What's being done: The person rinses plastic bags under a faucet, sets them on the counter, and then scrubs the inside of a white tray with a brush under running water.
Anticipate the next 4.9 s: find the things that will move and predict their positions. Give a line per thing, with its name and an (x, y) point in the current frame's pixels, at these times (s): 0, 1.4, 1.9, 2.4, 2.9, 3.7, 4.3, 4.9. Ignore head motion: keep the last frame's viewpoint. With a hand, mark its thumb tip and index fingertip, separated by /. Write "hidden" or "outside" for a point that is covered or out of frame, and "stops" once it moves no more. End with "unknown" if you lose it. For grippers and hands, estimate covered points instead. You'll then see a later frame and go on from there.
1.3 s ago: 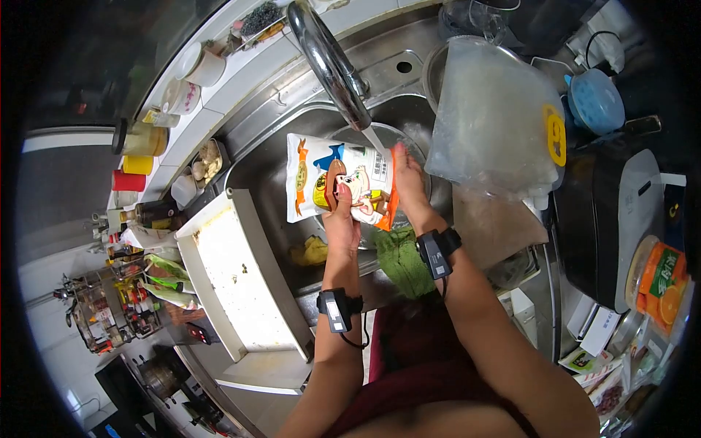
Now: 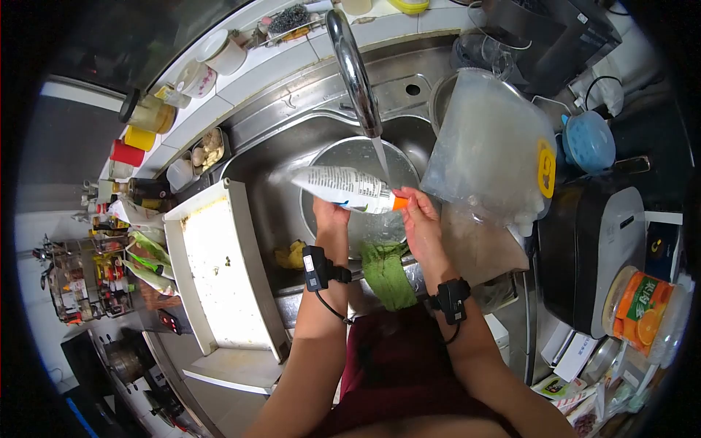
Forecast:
white and orange cartoon-printed plastic bag: (350, 189) (366, 188) (348, 182) (338, 178) (347, 193) (365, 164) (299, 177) (287, 193)
left hand: (319, 179)/(331, 171) (325, 185)/(329, 188) (310, 170)/(321, 168) (322, 172)/(323, 180) (316, 185)/(330, 182) (324, 170)/(338, 155) (274, 196)/(286, 180) (266, 205)/(281, 193)
right hand: (413, 197)/(403, 190) (400, 223)/(409, 194) (395, 202)/(395, 185) (365, 185)/(362, 173) (372, 162)/(365, 159) (412, 179)/(403, 174) (351, 169)/(364, 151) (313, 136)/(322, 120)

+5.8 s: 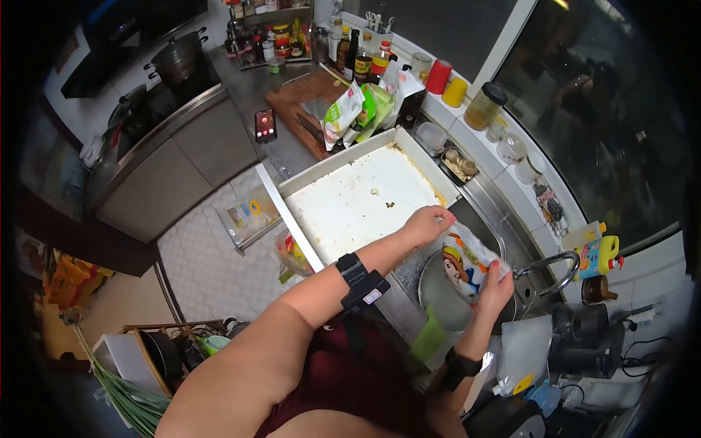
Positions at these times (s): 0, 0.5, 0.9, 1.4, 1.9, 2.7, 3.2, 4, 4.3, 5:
white and orange cartoon-printed plastic bag: (468, 263) (463, 230) (383, 136) (310, 128) (314, 131) (312, 139) stops
left hand: (452, 222)/(450, 223) (434, 197)/(432, 186) (351, 128)/(333, 120) (305, 119)/(305, 118) (321, 124)/(321, 127) (364, 190)/(363, 186) (367, 233)/(371, 219) (360, 239)/(367, 233) (342, 230)/(347, 221) (343, 230)/(345, 222)
right hand: (494, 262)/(493, 260) (497, 212)/(494, 213) (395, 107)/(395, 107) (332, 116)/(331, 115) (378, 177)/(376, 174) (420, 283)/(424, 279) (427, 306)/(429, 303) (418, 312)/(424, 306) stops

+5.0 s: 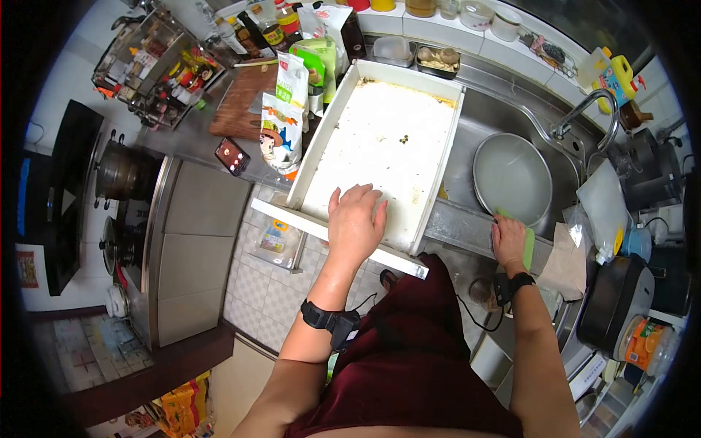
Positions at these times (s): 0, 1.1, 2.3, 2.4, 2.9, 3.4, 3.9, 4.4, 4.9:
white drawer tray: (380, 157) (380, 157) (381, 154) (382, 155) (378, 157) (391, 166) (403, 167) (413, 169) (414, 167)
left hand: (382, 205)/(378, 194) (384, 205)/(379, 195) (358, 200)/(350, 178) (348, 204)/(320, 177) (329, 219)/(302, 207) (362, 216)/(306, 194) (364, 224)/(322, 201) (366, 230)/(333, 207) (359, 225)/(356, 220)
right hand: (496, 226)/(499, 216) (497, 227)/(500, 218) (425, 200)/(435, 186) (424, 198)/(433, 184) (424, 196)/(430, 182) (441, 213)/(446, 207) (450, 213)/(459, 205) (455, 215)/(463, 204) (457, 208)/(465, 199)

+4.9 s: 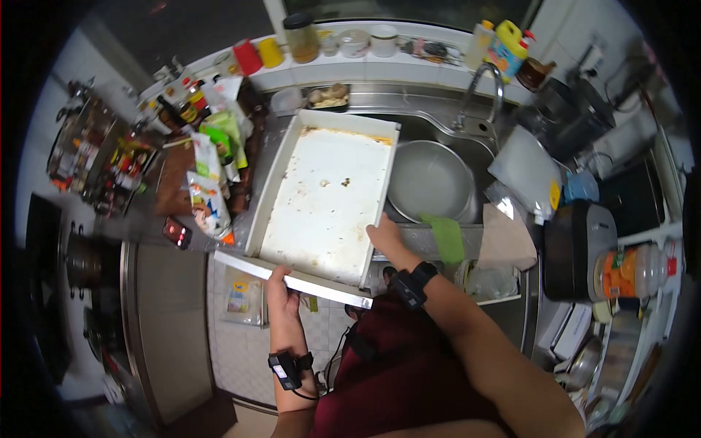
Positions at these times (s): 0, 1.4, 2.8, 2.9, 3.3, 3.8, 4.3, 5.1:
white drawer tray: (325, 203) (401, 213) (472, 206) (476, 206) (482, 209) (481, 205) (481, 195) (468, 195)
left hand: (284, 267)/(282, 264) (351, 277)/(343, 268) (439, 256)/(410, 253) (445, 254)/(415, 250) (442, 248)/(414, 247) (452, 245)/(421, 247) (454, 241)/(434, 242) (461, 205)/(454, 200)
right hand: (370, 227)/(377, 216) (425, 237)/(428, 228) (484, 229)/(480, 221) (487, 228)/(484, 222) (490, 204)/(494, 196) (475, 147)/(477, 144) (470, 134)/(476, 126) (460, 125)/(468, 111)

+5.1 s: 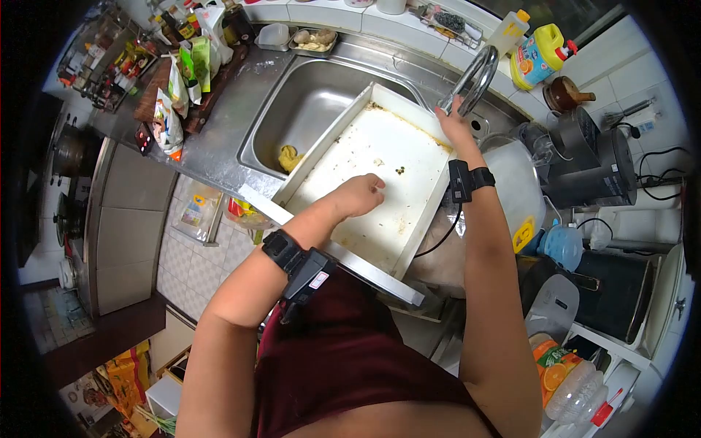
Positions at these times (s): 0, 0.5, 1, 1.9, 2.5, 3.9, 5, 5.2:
left hand: (383, 196)/(382, 187) (355, 160)/(345, 148) (359, 168)/(349, 155) (363, 172)/(356, 158) (363, 172)/(358, 158) unknown
right hand: (437, 108)/(456, 98) (426, 107)/(437, 92) (436, 108)/(433, 106) (430, 135)/(422, 136) (432, 136)/(425, 134) (427, 138)/(423, 138) (429, 146)/(423, 143) (430, 146)/(424, 143)

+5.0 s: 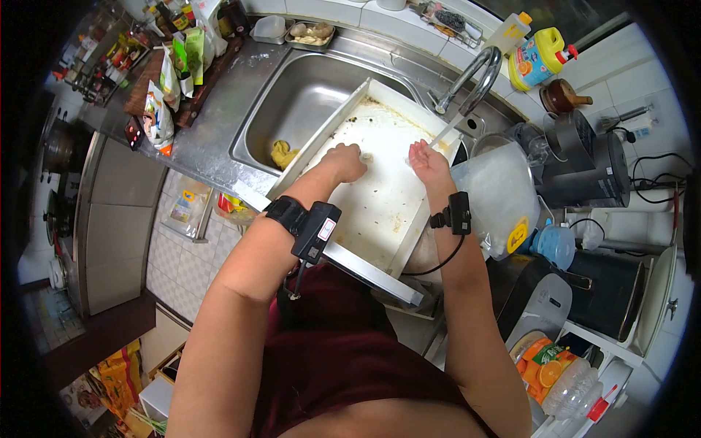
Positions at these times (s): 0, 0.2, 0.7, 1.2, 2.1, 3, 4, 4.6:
white drawer tray: (363, 177) (363, 178) (363, 177) (363, 177) (383, 185) (370, 180) (401, 174) (479, 185)
left hand: (362, 168)/(355, 153) (363, 168)/(355, 153) (362, 168)/(355, 154) (362, 168)/(356, 155) (378, 181)/(378, 165) (388, 208)/(392, 188) (370, 184)/(370, 169) (594, 153)/(590, 150)
right hand: (426, 144)/(420, 141) (427, 144)/(421, 141) (425, 141)/(421, 138) (426, 142)/(419, 139) (436, 205)/(425, 193) (429, 239)/(420, 229) (624, 122)/(628, 122) (629, 113)/(634, 115)

